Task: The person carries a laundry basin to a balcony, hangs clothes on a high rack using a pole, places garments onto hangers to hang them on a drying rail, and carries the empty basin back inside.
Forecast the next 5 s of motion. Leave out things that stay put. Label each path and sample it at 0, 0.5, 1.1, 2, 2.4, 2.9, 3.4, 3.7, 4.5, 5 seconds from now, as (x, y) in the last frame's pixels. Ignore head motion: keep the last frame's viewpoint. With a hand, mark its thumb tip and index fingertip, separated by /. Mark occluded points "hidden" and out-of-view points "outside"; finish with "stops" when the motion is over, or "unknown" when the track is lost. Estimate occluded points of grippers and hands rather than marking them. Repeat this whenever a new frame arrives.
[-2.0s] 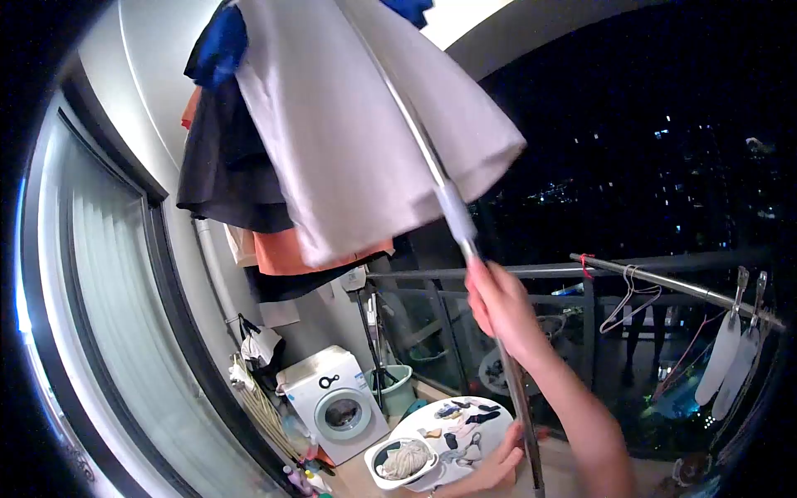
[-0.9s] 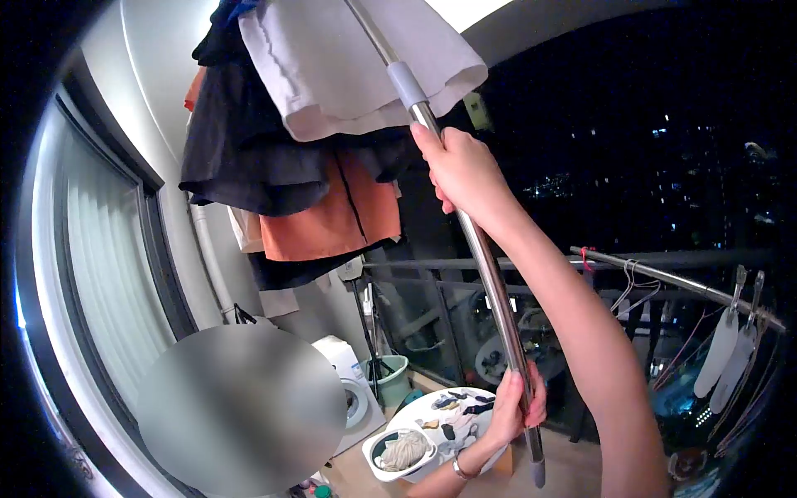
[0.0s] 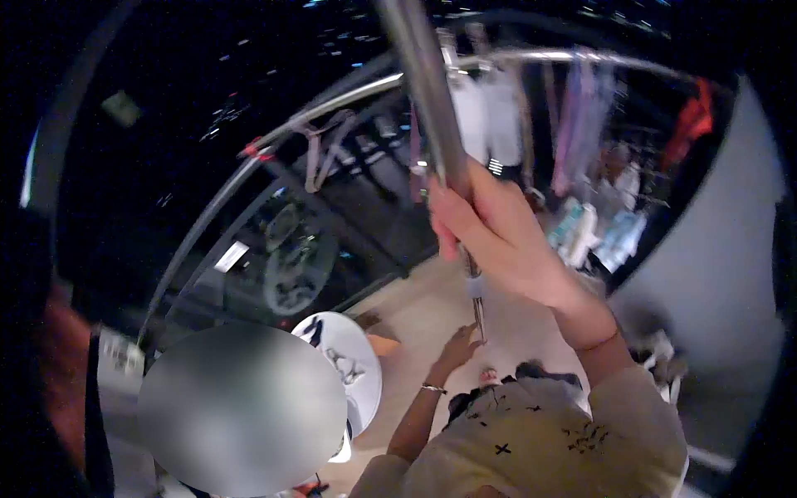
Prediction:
metal clothes pole: (456, 187) (691, 395) (684, 446) (686, 438) (692, 427) hidden hidden hidden hidden hidden
beige dress with ties: (323, 426) (323, 426) (323, 426) (323, 426) (323, 426) (323, 426) (323, 426) (323, 423) (268, 417) (282, 340)
left hand: (478, 343)/(474, 326) (457, 360)/(454, 353) (480, 347)/(477, 346) (478, 367)/(474, 368) (471, 382)/(468, 383) (437, 419)/(435, 421) (341, 427)/(339, 430) (334, 422)/(322, 428) (252, 421)/(256, 412) (251, 353)/(265, 344)
right hand: (441, 204)/(443, 199) (693, 378)/(694, 379) (694, 428)/(694, 430) (691, 419)/(690, 422) (697, 412)/(697, 415) (612, 365)/(616, 360) (518, 382)/(520, 372) (476, 378)/(477, 367) (426, 380)/(424, 366) (304, 381)/(297, 351)

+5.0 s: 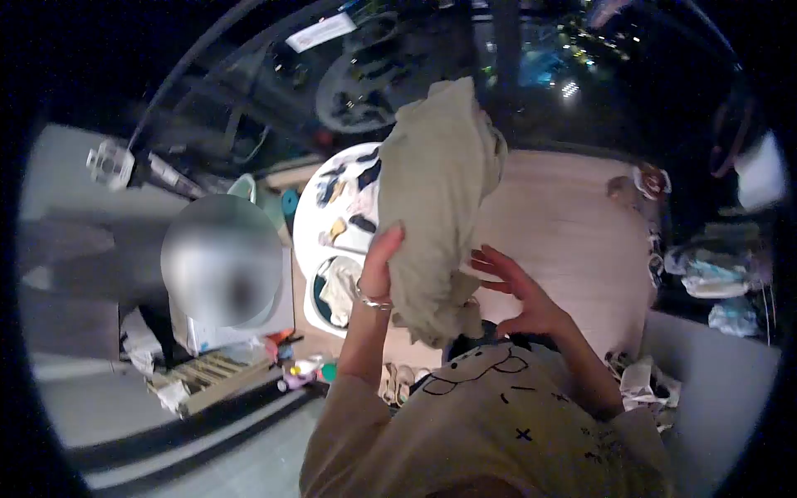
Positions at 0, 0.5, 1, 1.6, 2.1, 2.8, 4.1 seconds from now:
beige dress with ties: (436, 205) (641, 217) (689, 218) (763, 201) hidden hidden hidden
left hand: (392, 229)/(412, 209) (609, 151)/(589, 163) (702, 158)/(696, 140) unknown
right hand: (489, 318)/(489, 253) (702, 225)/(694, 213) (746, 191)/(734, 190) unknown

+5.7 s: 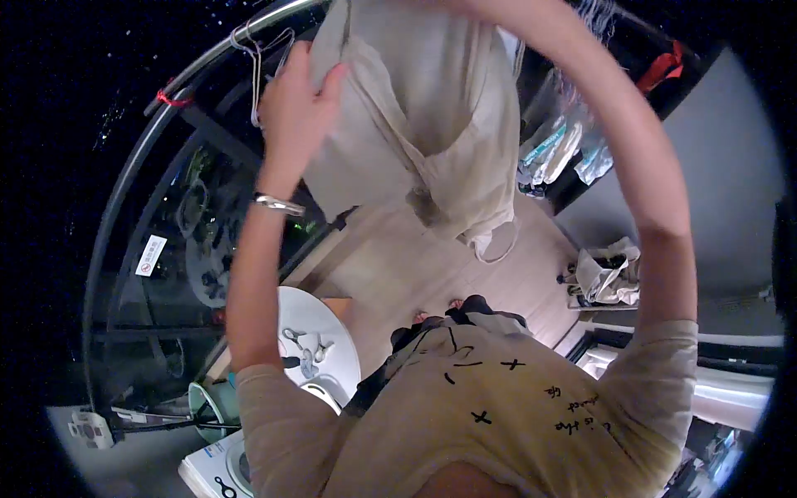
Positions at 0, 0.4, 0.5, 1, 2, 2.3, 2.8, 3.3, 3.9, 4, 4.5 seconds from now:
beige dress with ties: (417, 124) (456, 107) (470, 108) (487, 148) (392, 161) (383, 149) (370, 136) (374, 169) (343, 170) (348, 179) (382, 169)
grey clothes hanger: hidden hidden hidden hidden (623, 41) (652, 97) (669, 233) (493, 181) (454, 130) (420, 119) (447, 53)
left hand: (341, 68)/(317, 52) outside/(365, 4) (411, 22)/(372, 7) (313, 46)/(314, 37) (256, 51)/(240, 52) (266, 45)/(254, 34) (292, 30)/(276, 15) (319, 44)/(298, 37) (283, 48)/(269, 30) (301, 50)/(284, 32) (354, 98)/(338, 28)
right hand: outside outside outside (479, 48)/(500, 41) (618, 52)/(620, 56) (644, 126)/(645, 126) (667, 236)/(646, 242) (501, 172)/(500, 228) (424, 125)/(432, 170) (393, 127)/(401, 158) (426, 34)/(435, 97)

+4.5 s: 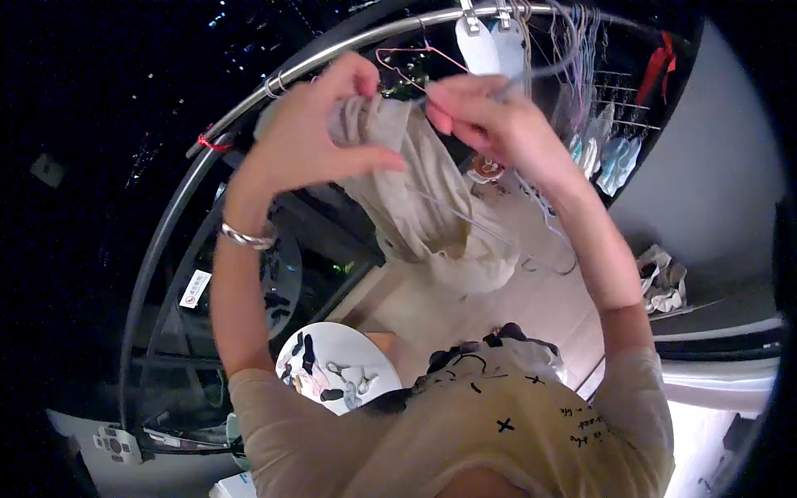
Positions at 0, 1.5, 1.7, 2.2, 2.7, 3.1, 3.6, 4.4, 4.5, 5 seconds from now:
beige dress with ties: (417, 199) (444, 174) (432, 159) (418, 152) (413, 154) (431, 134) (429, 136) (373, 166) (372, 168) (446, 182)
grey clothes hanger: (455, 106) (368, 49) (332, 40) (320, 20) (364, 6) (305, 29) (230, 23) (146, 35) (138, 37) (248, 33)
left hand: (390, 145)/(371, 90) (288, 97)/(291, 99) (261, 85)/(269, 92) (268, 82)/(274, 81) (274, 96)/(273, 97) (288, 57)/(297, 55) (207, 26)/(204, 11) (97, 84)/(102, 82) (126, 80)/(132, 77) (216, 58)/(229, 75)
right hand: (437, 93)/(451, 140) (489, 71)/(503, 51) (477, 49)/(516, 47) outside/(519, 13) (480, 22)/(490, 16) outside/(478, 14) (576, 176)/(572, 164) (567, 236)/(566, 236) (587, 219)/(585, 220) (607, 103)/(607, 89)

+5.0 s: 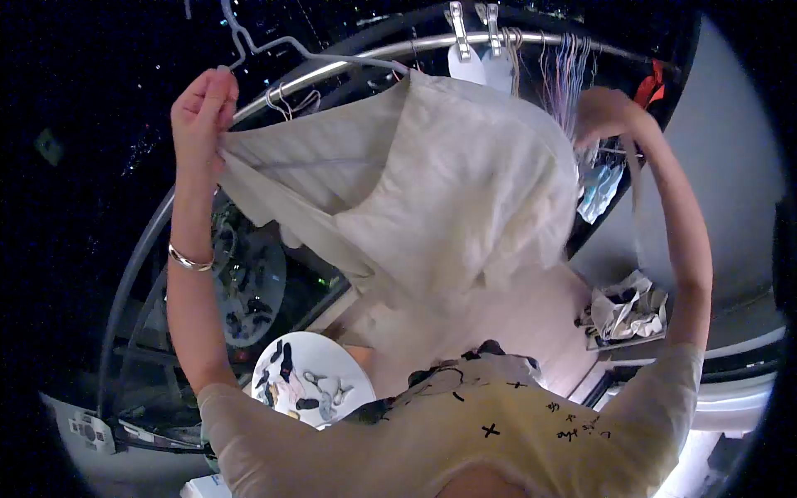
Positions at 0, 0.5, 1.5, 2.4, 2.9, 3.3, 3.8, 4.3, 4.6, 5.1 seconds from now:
beige dress with ties: (417, 199) (466, 261) (452, 266) (406, 243) (398, 211) (379, 220) (365, 227) (366, 230) (374, 221) (358, 235)
grey clothes hanger: (255, 52) (422, 86) (440, 107) (386, 77) (389, 134) (387, 137) (384, 141) (379, 146) (294, 133) (270, 193)
left hand: (226, 72)/(236, 88) (369, 81)/(373, 96) (401, 107)/(405, 126) (359, 80)/(358, 101) (336, 35)/(335, 62) unknown
right hand: (582, 130)/(583, 117) (480, 51)/(469, 39) (448, 143)/(417, 63) (495, 264)/(499, 242) (489, 270)/(485, 253) unknown

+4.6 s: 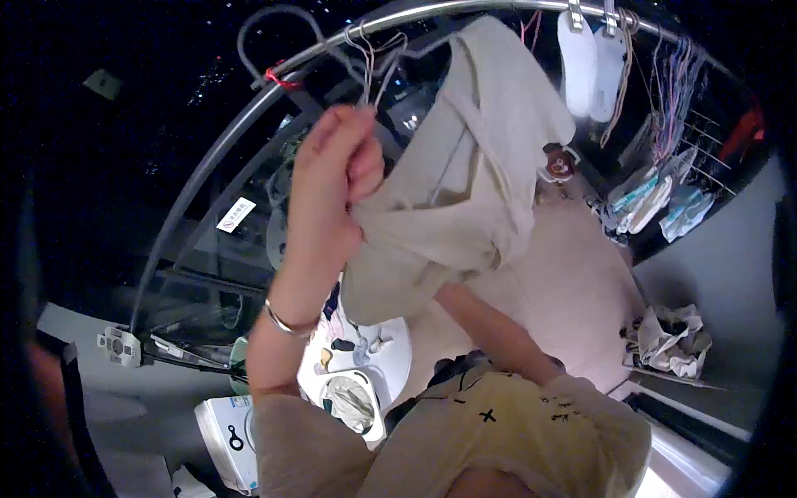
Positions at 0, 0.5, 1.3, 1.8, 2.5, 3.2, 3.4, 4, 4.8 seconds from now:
beige dress with ties: (455, 187) (433, 196) (432, 231) (428, 244) (418, 250) (414, 230) (420, 226) (437, 230) (442, 161)
grey clothes hanger: (371, 77) (338, 141) (369, 141) (401, 163) (389, 166) (402, 157) (397, 154) (426, 157) (410, 39)
left hand: (367, 112)/(359, 129) (356, 161)/(343, 175) (395, 188)/(371, 187) (411, 205)/(394, 202) (403, 204)/(385, 207) (402, 179)/(393, 179) (396, 176)/(388, 181) (417, 161)/(398, 171) (390, 313)/(382, 306)
right hand: (409, 249)/(419, 237) (412, 237)/(419, 229) (434, 265)/(436, 260) (454, 245)/(454, 237) (427, 183)/(421, 168) (482, 203)/(476, 188) (487, 255)/(473, 232) (486, 187)/(493, 184) (406, 75)/(407, 76)

